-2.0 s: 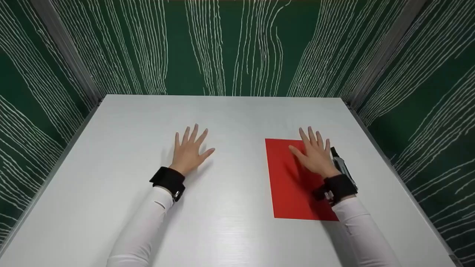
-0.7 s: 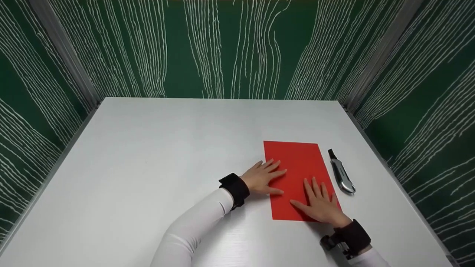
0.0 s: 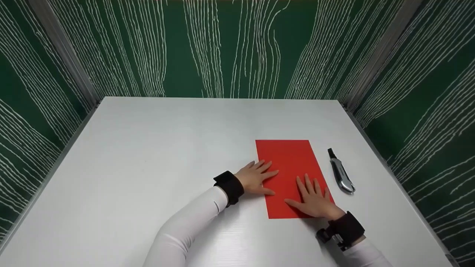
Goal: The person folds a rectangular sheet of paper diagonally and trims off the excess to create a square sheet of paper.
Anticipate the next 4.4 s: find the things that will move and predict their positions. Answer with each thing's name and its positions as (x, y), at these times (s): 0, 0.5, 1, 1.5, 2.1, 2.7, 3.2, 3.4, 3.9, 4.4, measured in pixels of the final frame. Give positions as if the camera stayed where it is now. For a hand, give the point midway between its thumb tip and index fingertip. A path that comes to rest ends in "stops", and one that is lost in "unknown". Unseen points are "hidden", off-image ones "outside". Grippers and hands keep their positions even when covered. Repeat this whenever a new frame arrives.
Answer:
red sheet of paper: (291, 177) (268, 174) (251, 171) (243, 168) hidden hidden (243, 167) stops
right hand: (301, 188) (284, 183) (269, 180) (265, 183) unknown

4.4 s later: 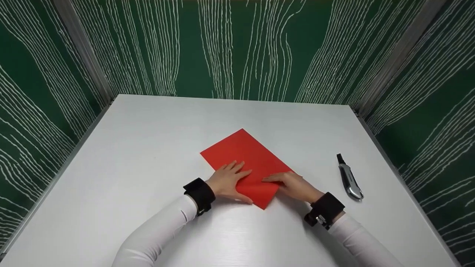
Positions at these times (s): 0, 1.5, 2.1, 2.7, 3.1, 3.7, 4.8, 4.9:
red sheet of paper: (250, 168) (245, 159) stops
left hand: (261, 184) (252, 168) (253, 162) (262, 153) (261, 157) stops
right hand: (278, 183) (294, 176) (292, 172) (291, 170) (289, 169) (287, 163) (264, 175) unknown

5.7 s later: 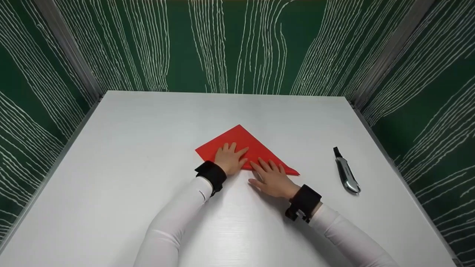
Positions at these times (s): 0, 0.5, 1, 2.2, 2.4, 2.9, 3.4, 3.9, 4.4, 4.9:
left hand: (256, 152) (257, 153) (257, 153) (257, 154) (257, 154) (258, 157) (264, 174) stops
right hand: (260, 170) (260, 171) (260, 171) (264, 173) (263, 173) (263, 173) (265, 174) (265, 174) (264, 177) (266, 178)

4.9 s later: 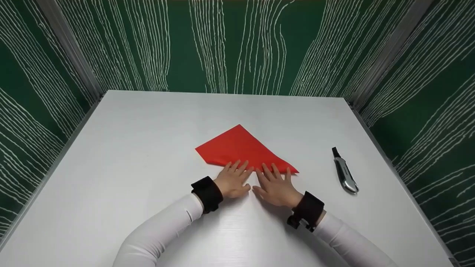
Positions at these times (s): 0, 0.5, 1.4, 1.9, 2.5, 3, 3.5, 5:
right hand: (265, 177) (273, 179) (297, 182) (300, 182) (304, 184) (307, 181) (276, 174) (268, 176)

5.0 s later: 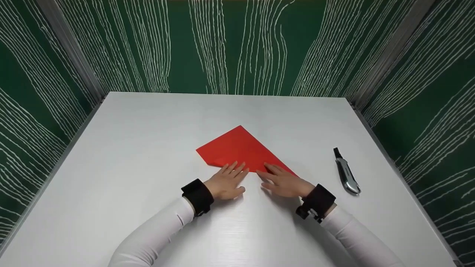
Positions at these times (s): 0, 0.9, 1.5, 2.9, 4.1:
left hand: (256, 177) (229, 174) (222, 173) (253, 174) (246, 158)

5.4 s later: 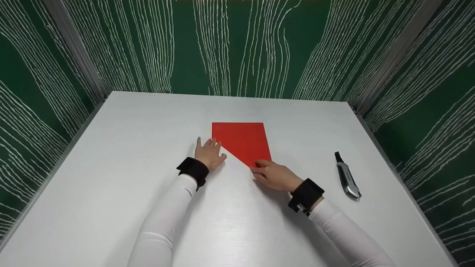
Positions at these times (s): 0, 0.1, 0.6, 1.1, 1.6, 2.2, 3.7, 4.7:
right hand: (263, 172) (265, 174) (280, 184) (288, 191) (288, 191) (285, 180) (261, 157) (257, 160)

